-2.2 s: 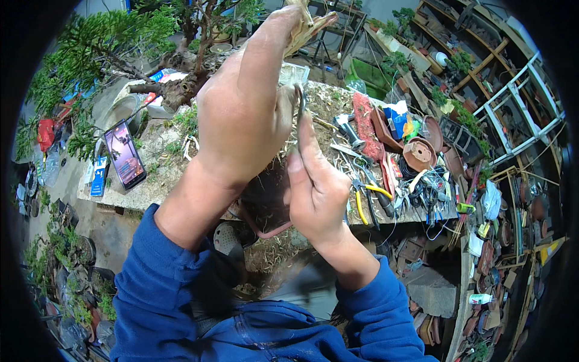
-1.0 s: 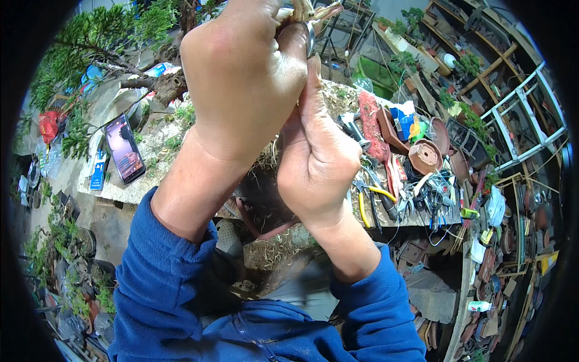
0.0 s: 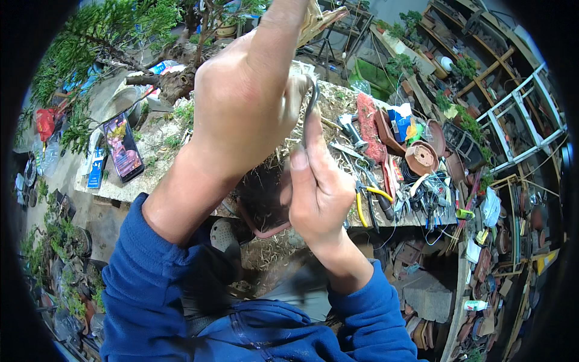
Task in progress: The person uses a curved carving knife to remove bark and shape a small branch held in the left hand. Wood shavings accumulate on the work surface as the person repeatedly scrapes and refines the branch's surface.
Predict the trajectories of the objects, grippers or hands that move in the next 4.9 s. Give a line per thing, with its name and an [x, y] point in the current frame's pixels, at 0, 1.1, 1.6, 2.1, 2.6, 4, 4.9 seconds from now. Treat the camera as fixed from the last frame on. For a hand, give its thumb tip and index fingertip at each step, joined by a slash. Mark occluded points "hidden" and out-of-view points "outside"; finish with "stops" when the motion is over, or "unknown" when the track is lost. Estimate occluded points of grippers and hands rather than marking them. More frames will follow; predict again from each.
curved carving knife: [305, 136] [312, 77] [297, 109] [299, 87] [297, 81] [270, 115] [267, 100]
juniper bonsai in black pot: [274, 63] [289, 50] [285, 59] [289, 52] [290, 51] [281, 86] [266, 81]
left hand: [295, 65]/outside [306, 22]/outside [280, 38]/outside [297, 41]/outside [291, 36]/outside [273, 46]/[277, 19] [341, 60]/[310, 28]
right hand: [297, 154]/[310, 112] [310, 114]/[315, 66] [294, 133]/[303, 87] [280, 115]/[310, 69] [277, 114]/[308, 66] [250, 129]/[283, 83] [247, 118]/[312, 69]

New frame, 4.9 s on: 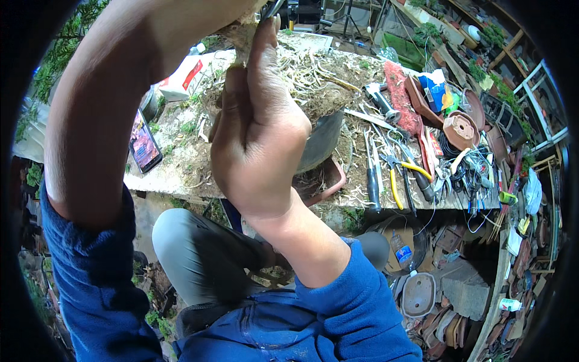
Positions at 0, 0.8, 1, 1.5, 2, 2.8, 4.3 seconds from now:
curved carving knife: [244, 60] [266, 77] [262, 64] [244, 53] [243, 60] [265, 63] [256, 72]
left hand: outside outside outside outside outside [253, 5]/outside [252, 4]/outside
right hand: [231, 85]/[287, 14] [254, 95]/[275, 35] [243, 84]/[271, 28] [229, 89]/[296, 19] [233, 93]/[276, 18] [263, 88]/[271, 30] [261, 108]/[268, 42]

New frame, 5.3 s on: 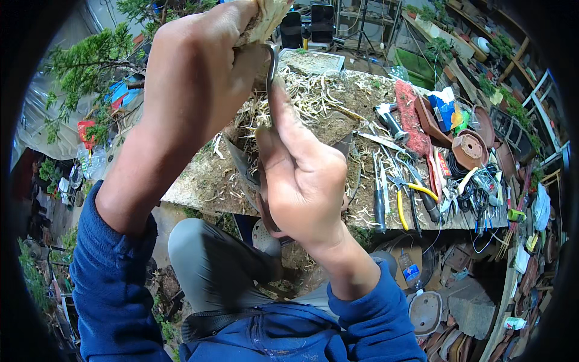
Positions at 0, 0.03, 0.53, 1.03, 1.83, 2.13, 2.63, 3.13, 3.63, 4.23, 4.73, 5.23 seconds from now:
curved carving knife: [270, 113] [270, 118] [269, 102] [272, 104] [274, 115] [331, 219] [332, 302] [313, 314] [442, 211] [328, 36] [284, 23] [311, 8]
juniper bonsai in black pot: [253, 77] [254, 77] [251, 77] [253, 76] [256, 79] [262, 71] [262, 71] [274, 64] [265, 71] [272, 61] stops
rectangular terracotta tray: [294, 210] [294, 210] [294, 210] [294, 210] [294, 210] [294, 210] [294, 210] [275, 202] stops
left hand: [268, 37]/[272, 12] [269, 42]/[276, 11] [271, 28]/[271, 12] [262, 37]/[264, 15] [259, 43]/[256, 24] [254, 162]/[268, 144] [294, 183]/[290, 136] [255, 147]/[275, 126] [251, 58]/[220, 19] [282, 35]/[270, 13] [275, 35]/[265, 11] [275, 38]/[267, 15]
right hand: [269, 138]/[276, 84] [269, 141]/[276, 87] [260, 111]/[278, 57] [255, 127]/[274, 72] [265, 129]/[275, 74] [324, 224]/[333, 173] [325, 310]/[327, 289] [307, 324]/[308, 296] [429, 248]/[452, 186] [405, 60]/[340, 14] outside unknown

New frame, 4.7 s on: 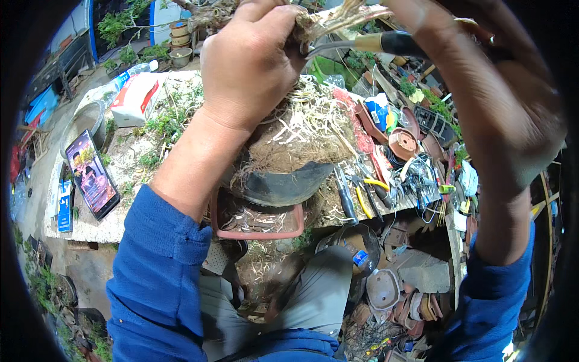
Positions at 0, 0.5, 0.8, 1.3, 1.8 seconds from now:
curved carving knife: [385, 43] [372, 29] [353, 14] [341, 41] [329, 85]
left hand: [296, 34]/[309, 8] [293, 37]/[307, 12] [288, 41]/[303, 13] [292, 43]/[298, 14] [290, 47]/[303, 15]
right hand: [452, 59]/[443, 17] [481, 15]/outside unknown

